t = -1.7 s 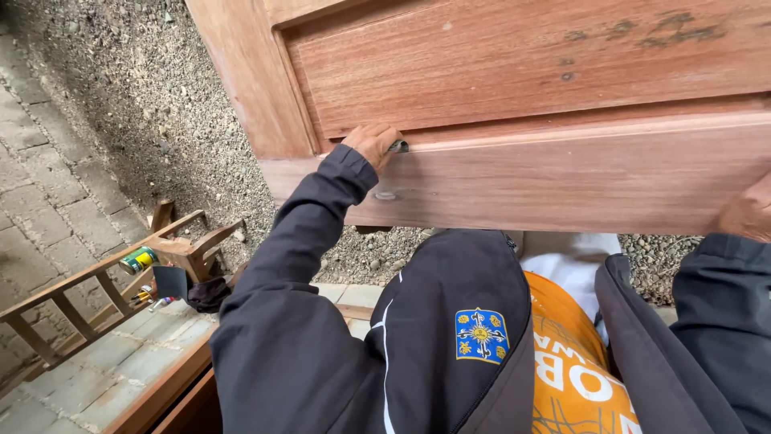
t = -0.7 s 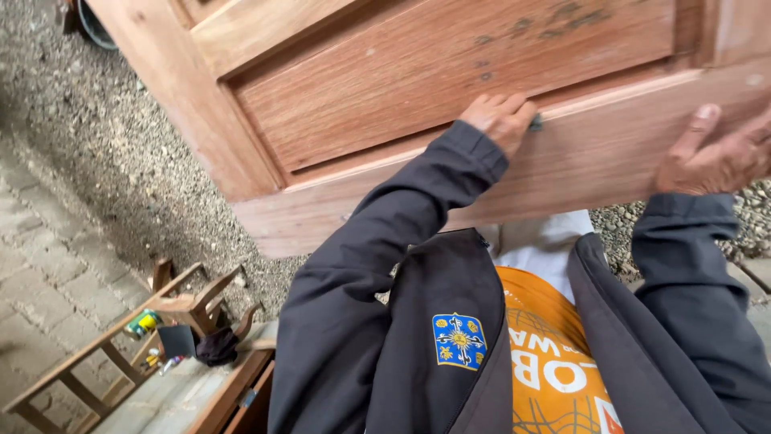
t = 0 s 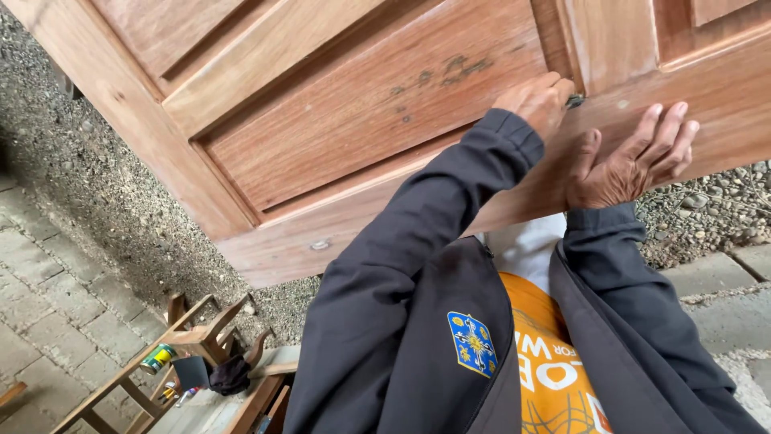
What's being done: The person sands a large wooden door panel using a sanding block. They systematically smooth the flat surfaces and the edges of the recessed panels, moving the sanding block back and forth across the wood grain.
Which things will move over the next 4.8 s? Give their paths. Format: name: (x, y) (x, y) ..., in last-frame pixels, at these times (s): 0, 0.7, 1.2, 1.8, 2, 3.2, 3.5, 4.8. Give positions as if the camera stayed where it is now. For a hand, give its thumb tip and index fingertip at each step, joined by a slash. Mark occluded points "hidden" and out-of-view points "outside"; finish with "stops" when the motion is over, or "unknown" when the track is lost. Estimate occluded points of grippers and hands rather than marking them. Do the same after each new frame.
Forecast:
dark sanding block: (573, 101) (558, 71) (566, 63) (566, 20) outside (576, 100) (575, 98) (566, 102)
left hand: (554, 99)/(556, 106) (574, 71)/(555, 80) (570, 52)/(569, 49) (567, 15)/(568, 9) outside (573, 100)/(569, 104) stops

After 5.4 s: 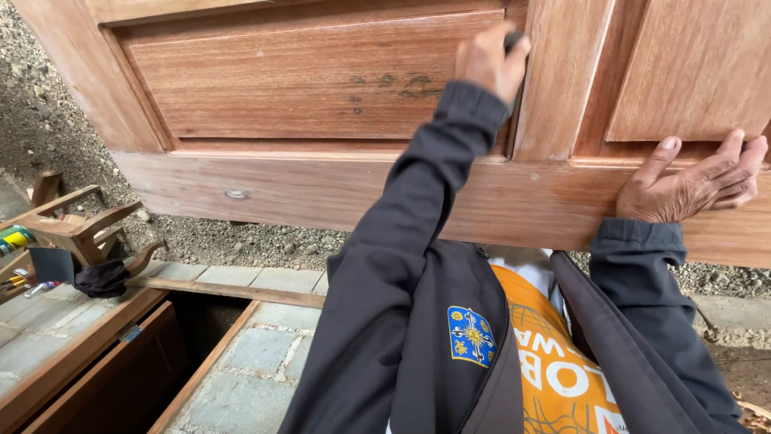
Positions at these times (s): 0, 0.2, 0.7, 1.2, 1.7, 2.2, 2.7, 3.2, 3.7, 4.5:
dark sanding block: (513, 41) (514, 55) (517, 88) (538, 31) (544, 15) (542, 8) (516, 118) (507, 134) (501, 143) (503, 144)
left hand: (524, 41)/(515, 44) (523, 13)/(521, 17) (519, 97)/(517, 88) (535, 32)/(532, 38) (548, 17)/(537, 14) (529, 17)/(533, 10) (515, 120)/(511, 125) (506, 128)/(499, 129) (491, 136)/(488, 141) (498, 142)/(494, 142)
right hand: (680, 138)/(737, 130) (676, 138)/(737, 130) (681, 138)/(743, 130) (684, 135)/(741, 127) (677, 143)/(738, 134) (681, 138)/(743, 129) (684, 137)/(744, 129) (683, 137)/(745, 128) (683, 138)/(746, 129) (686, 135)/(751, 124)

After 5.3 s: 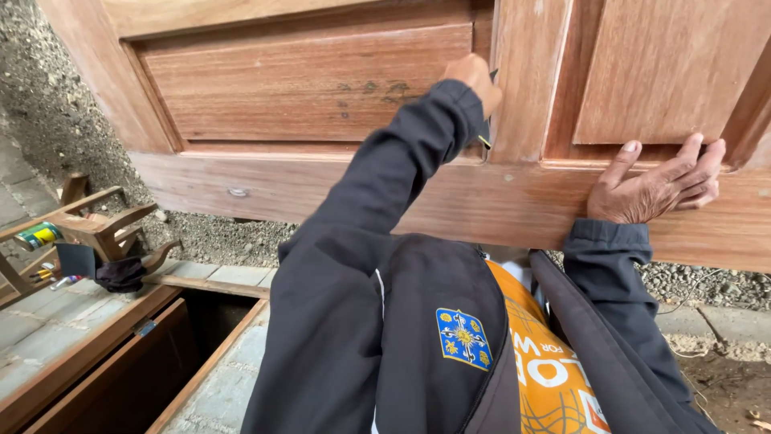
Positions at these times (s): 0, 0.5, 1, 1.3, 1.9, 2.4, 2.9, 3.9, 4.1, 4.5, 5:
dark sanding block: (489, 102) (497, 64) (467, 182) (426, 213) (377, 209) (473, 142) (470, 160) (460, 174) (445, 169) (459, 149) (477, 124)
left hand: (491, 86)/(481, 91) (499, 59)/(482, 56) (473, 173)/(470, 172) (436, 207)/(434, 204) (387, 202)/(393, 201) (487, 124)/(484, 121) (488, 148)/(483, 149) (485, 148)/(483, 152) (488, 149)/(491, 155) (486, 151)/(493, 147) (491, 100)/(488, 103)
right hand: (637, 142)/(695, 134) (636, 142)/(693, 133) (629, 138)/(690, 131) (627, 140)/(682, 132) (516, 87)/(493, 56) (540, 163)/(586, 141) (544, 164)/(589, 144) (546, 164)/(591, 146) stops

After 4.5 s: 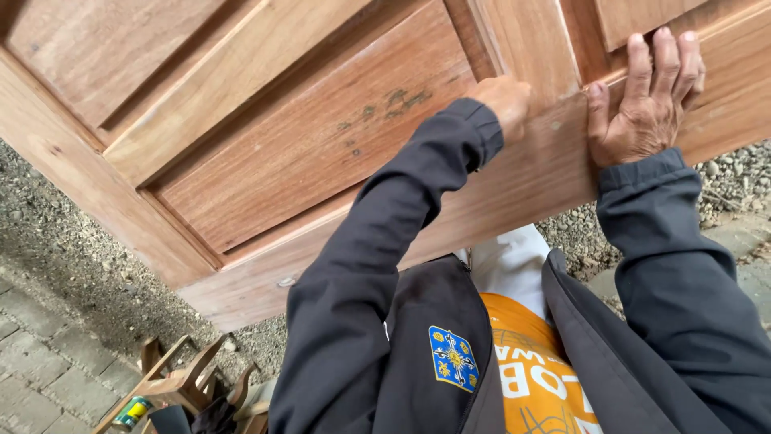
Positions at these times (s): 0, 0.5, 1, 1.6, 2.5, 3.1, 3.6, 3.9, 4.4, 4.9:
dark sanding block: (483, 132) (489, 98) (502, 153) (456, 111) (446, 55) (437, 14) (450, 52) outside (454, 30) outside
left hand: (512, 120)/(516, 114) (491, 66)/(489, 73) (512, 117)/(517, 120) (446, 81)/(447, 76) (338, 87)/(303, 66) stops
right hand: (594, 84)/(635, 37) (597, 88)/(638, 42) (597, 87)/(638, 40) (593, 89)/(630, 45) (450, 85)/(452, 38) (454, 45)/(444, 3) (466, 79)/(455, 41) (463, 31)/outside (450, 67)/(459, 26) (444, 23)/outside

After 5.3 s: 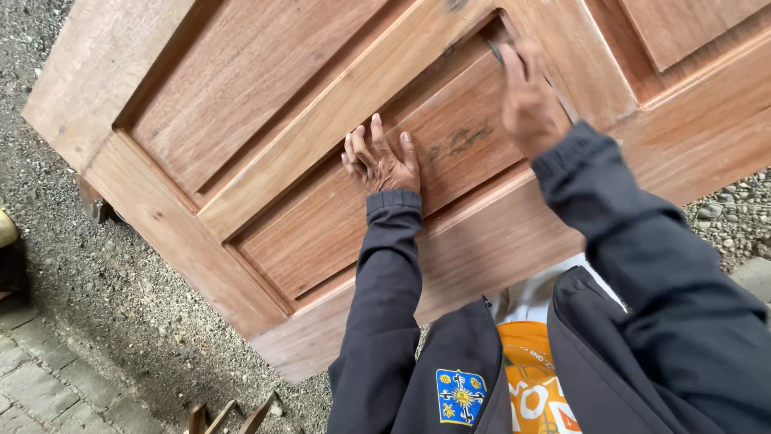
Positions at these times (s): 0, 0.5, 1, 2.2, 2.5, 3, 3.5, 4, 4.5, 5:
dark sanding block: (498, 52) (558, 102) (556, 105) (506, 37) (528, 65) (510, 37) (529, 64) (538, 87) (557, 109) (552, 114)
right hand: (516, 71)/(502, 41) (575, 108)/(581, 74) (544, 100)/(582, 107) (507, 38)/(515, 45) (522, 63)/(533, 73) (505, 33)/(514, 43) (524, 66)/(530, 62) (528, 79)/(549, 95) (542, 108)/(572, 116) (540, 116)/(562, 111)

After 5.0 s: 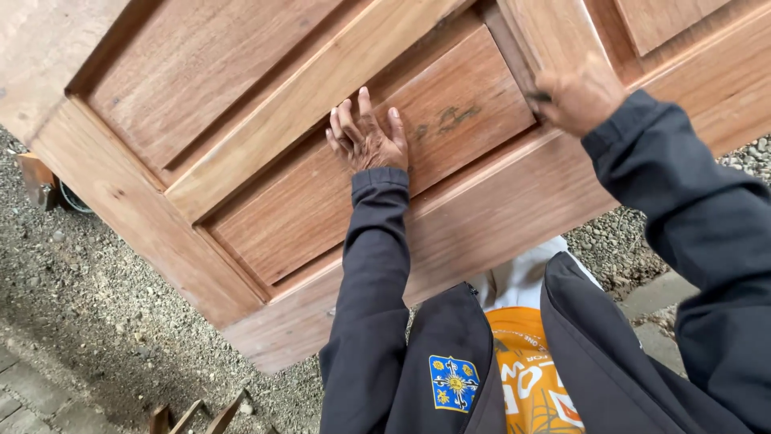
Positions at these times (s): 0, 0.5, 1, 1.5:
dark sanding block: (538, 98) (533, 100) (521, 73) (541, 110)
right hand: (527, 100)/(548, 95) (546, 98)/(549, 101) (536, 73)/(541, 72) (545, 107)/(551, 113)

